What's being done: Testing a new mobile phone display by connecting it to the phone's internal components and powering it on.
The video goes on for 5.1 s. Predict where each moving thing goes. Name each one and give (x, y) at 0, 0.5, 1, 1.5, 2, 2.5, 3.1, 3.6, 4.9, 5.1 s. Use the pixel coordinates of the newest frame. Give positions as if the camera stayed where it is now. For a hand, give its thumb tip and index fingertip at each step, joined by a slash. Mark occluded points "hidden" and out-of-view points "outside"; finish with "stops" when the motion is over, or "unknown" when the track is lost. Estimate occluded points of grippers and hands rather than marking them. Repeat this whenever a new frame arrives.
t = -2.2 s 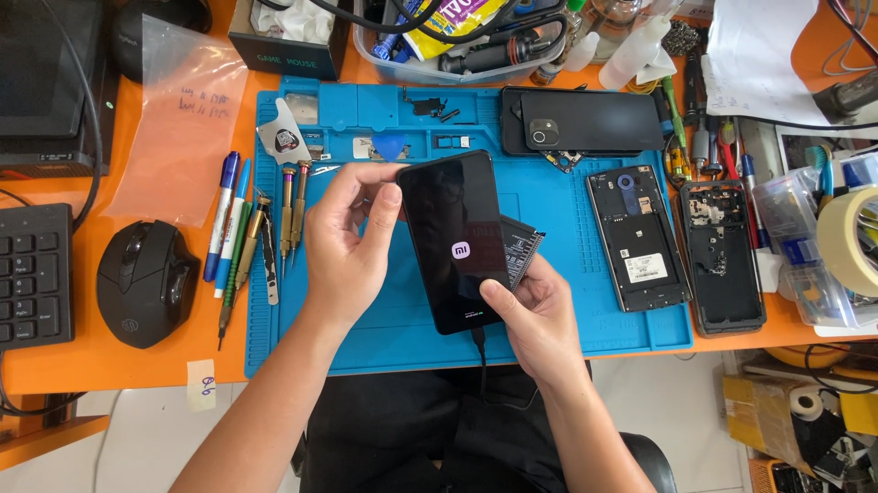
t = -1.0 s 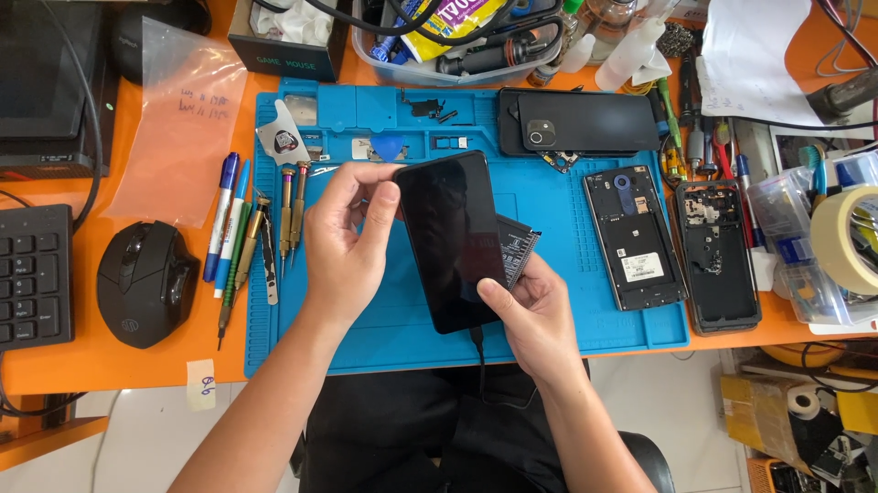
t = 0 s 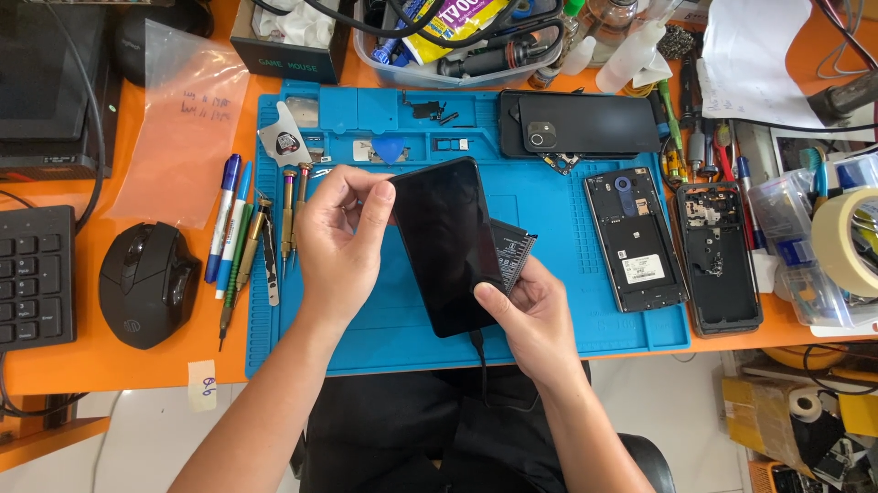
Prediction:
black smartphone with open back: (449, 246) (450, 246) (451, 244) (527, 210) (525, 215) (525, 222) (554, 212) (523, 224) (468, 256) (468, 256)
black phone battery: (510, 255) (512, 254) (512, 253) (565, 235) (563, 255) (563, 261) (587, 256) (570, 262) (483, 293) (482, 294)
black charging cable: (481, 357) (482, 357) (482, 356) (487, 333) (470, 322) (465, 327) (473, 315) hidden hidden hidden
left hand: (387, 180)/(397, 185) (382, 178)/(400, 184) (383, 183)/(401, 181) (449, 246)/(435, 243) (491, 315)/(460, 324) (486, 317)/(460, 322) (486, 303)/(468, 312) (492, 454)/(480, 455) (400, 314)/(409, 305) (419, 279)/(414, 271)
right hand: (473, 280)/(476, 256) (473, 281)/(477, 252) (475, 281)/(479, 248) (525, 257)/(526, 225) (519, 270)/(520, 248) (517, 273)/(520, 253) (531, 265)/(539, 259) (520, 278)/(533, 267) (510, 312)/(489, 280) (507, 316)/(487, 282)

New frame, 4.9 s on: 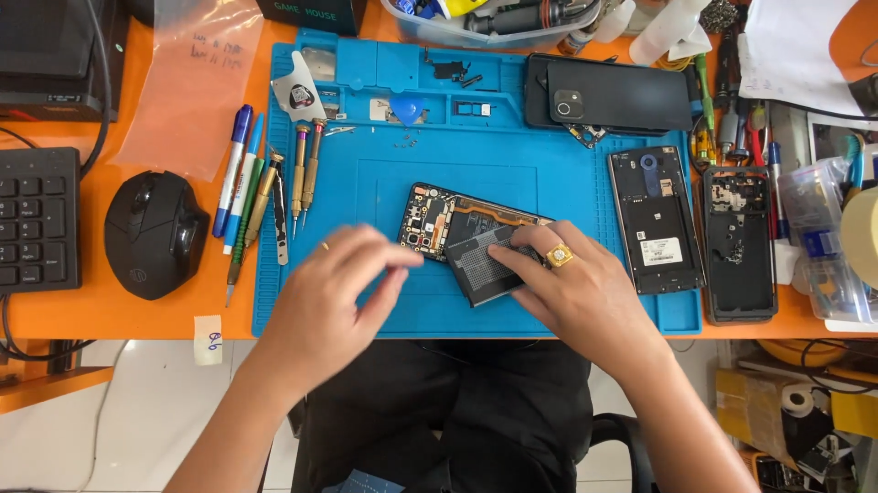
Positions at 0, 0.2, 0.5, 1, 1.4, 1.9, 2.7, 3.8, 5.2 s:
black phone battery: (491, 264) (490, 265) (491, 266) (492, 272) (492, 274) (499, 269) (504, 249) (483, 290) (481, 294)
left hand: (407, 278)/(416, 269) (427, 246)/(423, 237) (430, 230)/(425, 241) (436, 245)/(439, 247) (430, 241)/(441, 247) (459, 222)/(452, 227) (456, 224)/(465, 207) (477, 271)/(480, 262) (478, 271)/(474, 263)
right hand: (517, 285)/(499, 252) (514, 289)/(496, 253) (515, 294)/(497, 255) (511, 309)/(499, 258) (513, 309)/(497, 256) (506, 309)/(500, 259) (520, 258)/(482, 226) (494, 271)/(497, 270) (488, 267)/(487, 266)

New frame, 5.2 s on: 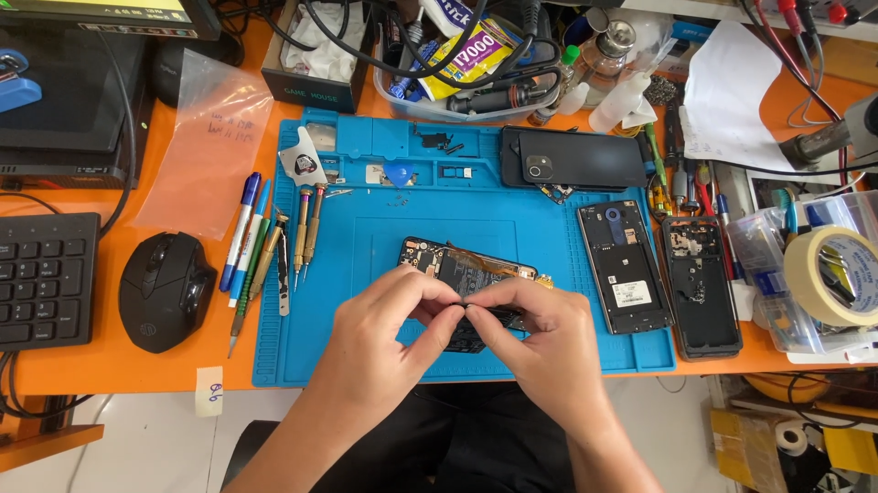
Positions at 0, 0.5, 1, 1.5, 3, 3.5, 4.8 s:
black phone battery: (465, 333) (465, 333) (460, 328) (454, 352) (489, 308) (459, 352) (448, 321)
clear plastic bag: (207, 145) (207, 145) (207, 145) (207, 145) (63, 200) (261, 220) (282, 281)
left hand: (461, 312)/(458, 306) (459, 308)/(459, 313) (455, 297)/(456, 305) (447, 309)/(441, 323) (178, 289)/(130, 258) (330, 283)/(297, 252) (394, 333)/(379, 315)
right hand: (471, 309)/(470, 308) (469, 311)/(469, 311) (468, 303)/(469, 302) (456, 317)/(456, 318) (503, 345)/(484, 252) (455, 407)/(493, 308) (475, 326)/(471, 275)

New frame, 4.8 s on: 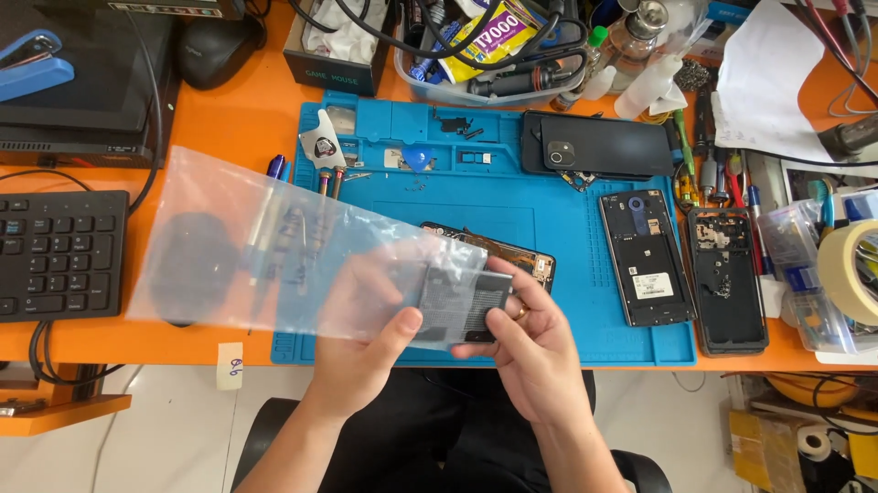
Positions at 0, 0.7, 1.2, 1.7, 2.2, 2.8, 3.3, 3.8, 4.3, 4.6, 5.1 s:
black phone battery: (464, 305) (437, 329) (430, 342) (446, 347) (439, 334) (419, 321) (428, 330) (477, 316) (473, 263) (492, 258) (499, 315)
clear plastic bag: (302, 257) (306, 284) (327, 297) (296, 271) (286, 266) (277, 286) (336, 304) (457, 305) (483, 252) (525, 230) (590, 244)
left hand: (411, 312)/(396, 295) (364, 381)/(413, 239) (337, 360)/(381, 239) (299, 322)/(333, 228) (314, 309)/(326, 219) (302, 332)/(314, 236) (347, 352)/(368, 253) (400, 308)/(419, 259) (427, 306)/(411, 258) (433, 311)/(429, 255) (472, 332)/(466, 275)
right hand: (491, 311)/(488, 261) (464, 339)/(456, 292) (457, 356)/(446, 315) (450, 350)/(444, 306) (458, 343)/(467, 284) (454, 344)/(468, 316) (444, 346)/(453, 316) (508, 323)/(545, 311) (552, 268)/(535, 222) (600, 231)/(554, 205) (638, 253)/(536, 157)

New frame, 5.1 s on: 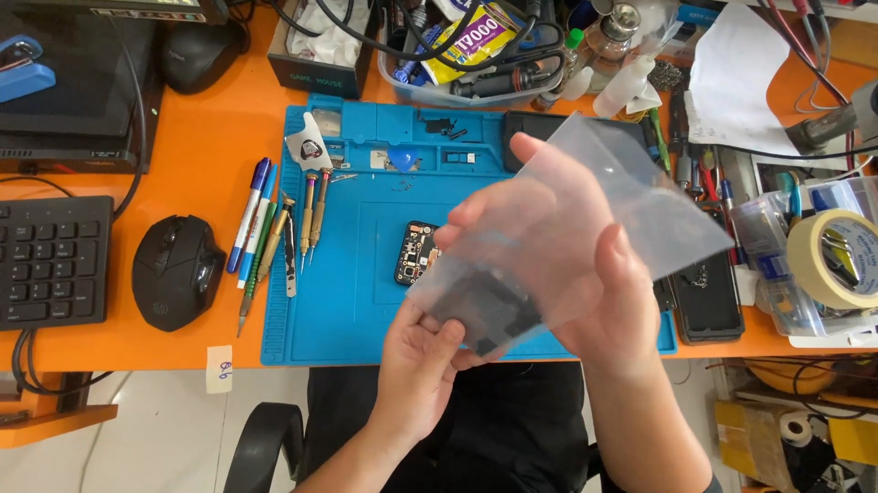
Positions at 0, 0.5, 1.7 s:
black phone battery: (483, 310) (460, 305) (337, 233)
clear plastic bag: (565, 236) (502, 213) (332, 231)
left hand: (456, 326)/(451, 272) (449, 317)/(451, 282) (304, 250)/(297, 230)
right hand: (602, 236)/(510, 152) (474, 256)/(470, 251) (477, 267)/(468, 237)

